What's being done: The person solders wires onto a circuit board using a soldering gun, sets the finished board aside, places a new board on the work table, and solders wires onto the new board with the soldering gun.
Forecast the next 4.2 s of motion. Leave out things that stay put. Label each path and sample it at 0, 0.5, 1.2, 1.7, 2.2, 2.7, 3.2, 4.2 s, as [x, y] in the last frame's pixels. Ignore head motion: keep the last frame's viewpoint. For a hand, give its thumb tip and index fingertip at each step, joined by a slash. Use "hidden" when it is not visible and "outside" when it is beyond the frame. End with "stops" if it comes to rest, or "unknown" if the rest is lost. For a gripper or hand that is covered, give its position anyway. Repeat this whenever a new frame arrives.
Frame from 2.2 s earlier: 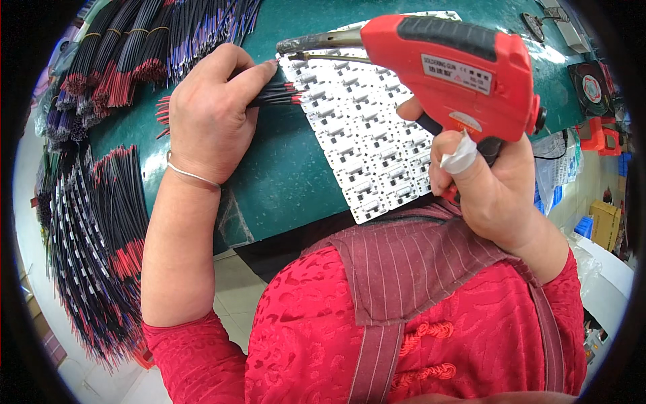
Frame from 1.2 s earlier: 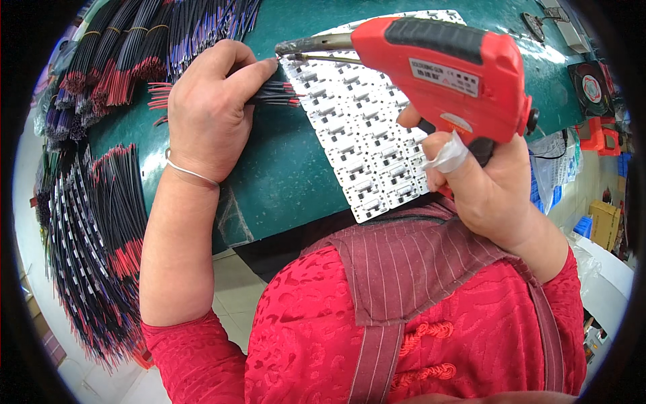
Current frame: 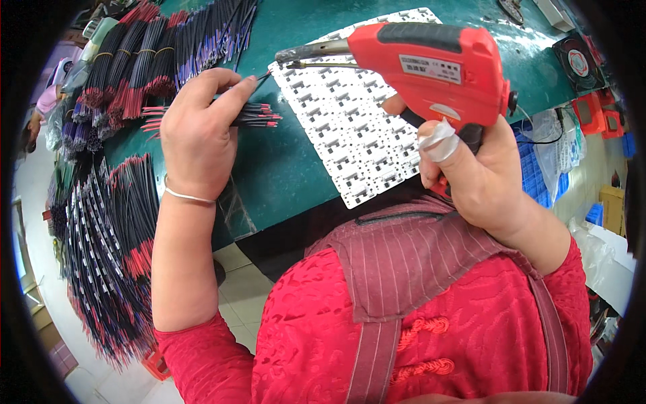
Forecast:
red soldering gun: [432, 75] [453, 77] [432, 79] [437, 86] [423, 92] [415, 91] [423, 86] [420, 89]
small bunch of black wires with red tips: [245, 116] [259, 112] [268, 114] [264, 111] [269, 114] [271, 116] [272, 115] [260, 114]
left hand: [225, 107]/[254, 77] [228, 122]/[256, 73] [239, 120]/[261, 85] [240, 115]/[260, 87] [245, 115]/[268, 87] [249, 111]/[270, 86] [248, 111]/[269, 85] [240, 109]/[266, 86]
right hand: [427, 131]/[414, 125] [433, 138]/[422, 114] [419, 143]/[405, 104] [422, 147]/[408, 107] [415, 150]/[399, 105] [403, 150]/[393, 118] [408, 148]/[397, 110] [411, 148]/[399, 116]

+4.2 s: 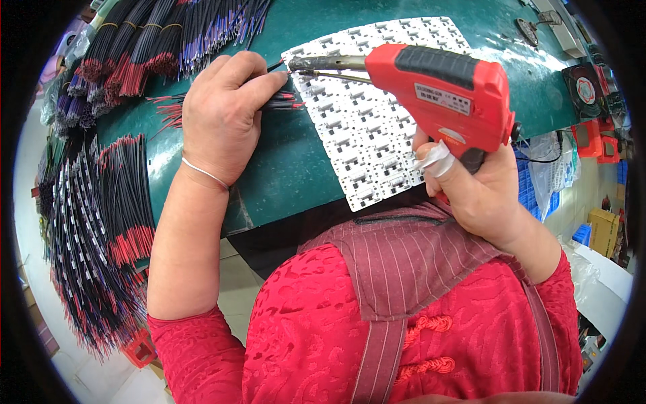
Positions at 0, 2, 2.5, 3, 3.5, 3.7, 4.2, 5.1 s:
red soldering gun: [443, 99] [456, 111] [456, 112] [449, 116] [447, 116] [455, 116] [458, 114] [465, 112]
small bunch of black wires with red tips: [268, 103] [277, 117] [277, 117] [281, 117] [284, 119] [284, 118] [283, 116] hidden
left hand: [248, 95]/[279, 74] [255, 109]/[281, 84] [252, 113]/[282, 85] [256, 115]/[287, 86] [268, 105]/[286, 91] [268, 105]/[286, 91] [262, 112]/[289, 85] unknown
right hand: [427, 157]/[418, 123] [440, 169]/[425, 133] [439, 172]/[429, 129] [433, 175]/[424, 139] [429, 175]/[421, 141] [434, 174]/[429, 136] [442, 171]/[431, 145] [447, 165]/[437, 148]

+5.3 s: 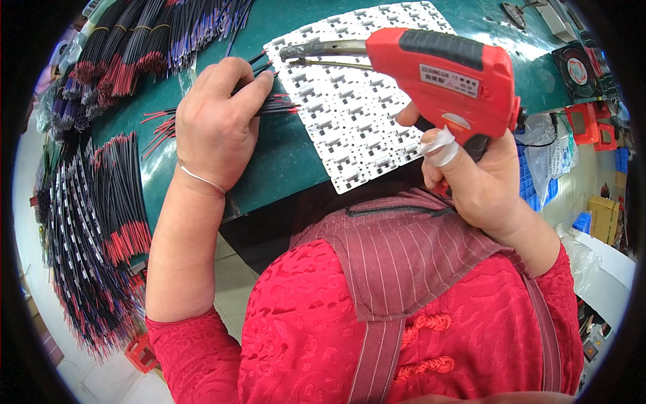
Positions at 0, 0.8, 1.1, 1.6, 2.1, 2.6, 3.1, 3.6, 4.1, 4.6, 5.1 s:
red soldering gun: [447, 83] [433, 87] [461, 78] [467, 94] [466, 103] [455, 105] [452, 104] [444, 106] [440, 104] [457, 102] [446, 102]
small bunch of black wires with red tips: hidden hidden [258, 104] [258, 116] [266, 125] [271, 123] [264, 118] [269, 119] stops
right hand: [430, 138]/[420, 121] [421, 144]/[411, 121] [442, 134]/[428, 110] [452, 146]/[436, 122] [448, 158]/[435, 129] [442, 162]/[431, 125] [435, 161]/[424, 123] [430, 165]/[424, 142] [423, 165]/[417, 126] [438, 161]/[430, 128] [434, 158]/[421, 140]

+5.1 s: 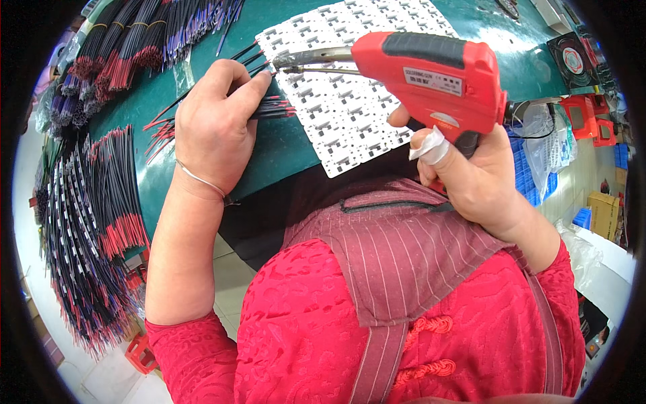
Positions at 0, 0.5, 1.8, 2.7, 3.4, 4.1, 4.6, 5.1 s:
red soldering gun: [433, 83] [449, 80] [438, 89] [473, 99] [470, 105] [456, 110] [449, 108] [455, 106]
small bunch of black wires with red tips: [262, 108] [264, 107] [258, 105] [265, 124] [272, 123] [275, 122] stops
left hand: [239, 105]/[268, 74] [240, 105]/[269, 75] [237, 100]/[267, 75] [234, 116]/[277, 52] [241, 121]/[273, 89] [253, 121]/[279, 89] [254, 121]/[278, 90] unknown
right hand: [423, 139]/[410, 123] [435, 136]/[420, 121] [425, 147]/[418, 115] [462, 150]/[448, 133] [453, 162]/[441, 131] [446, 166]/[433, 145] [442, 160]/[429, 142] [438, 165]/[429, 130]

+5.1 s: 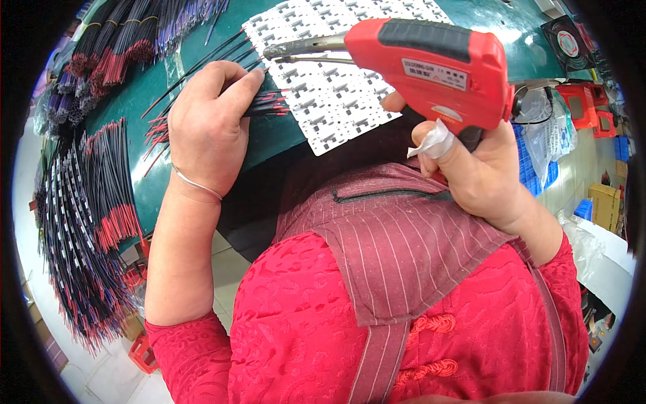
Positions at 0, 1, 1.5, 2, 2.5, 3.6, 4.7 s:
red soldering gun: [433, 74] [432, 82] [459, 72] [455, 73] [470, 81] [452, 95] [450, 94]
small bunch of black wires with red tips: [254, 103] [249, 100] [251, 101] [258, 99] [254, 114] [260, 114] [264, 115]
right hand: [420, 136]/[409, 101] [430, 136]/[411, 121] [448, 129]/[431, 117] [450, 129]/[432, 113] [464, 126]/[449, 116] [445, 151]/[430, 137] [438, 153]/[425, 126]

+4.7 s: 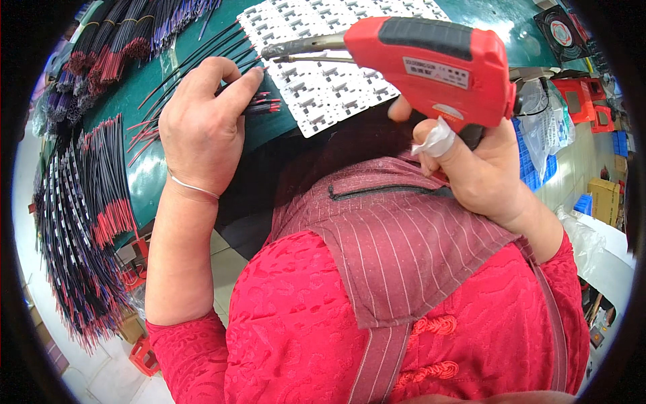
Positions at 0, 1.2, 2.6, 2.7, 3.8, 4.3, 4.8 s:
red soldering gun: [434, 72] [431, 76] [459, 105] [457, 106] [440, 107] [454, 103] [450, 103]
small bunch of black wires with red tips: [252, 105] [239, 98] [253, 126] [252, 126] [259, 124] [259, 121] [243, 115]
left hand: [229, 101]/[260, 72] [215, 99]/[254, 70] [228, 116]/[255, 86] [227, 117]/[254, 87] [234, 118]/[262, 84] [235, 117]/[263, 83] [224, 111]/[258, 84]
right hand: [425, 131]/[411, 106] [427, 134]/[409, 114] [438, 162]/[428, 121] [434, 165]/[427, 118] [422, 166]/[414, 130] [435, 157]/[421, 121] [428, 166]/[420, 142]

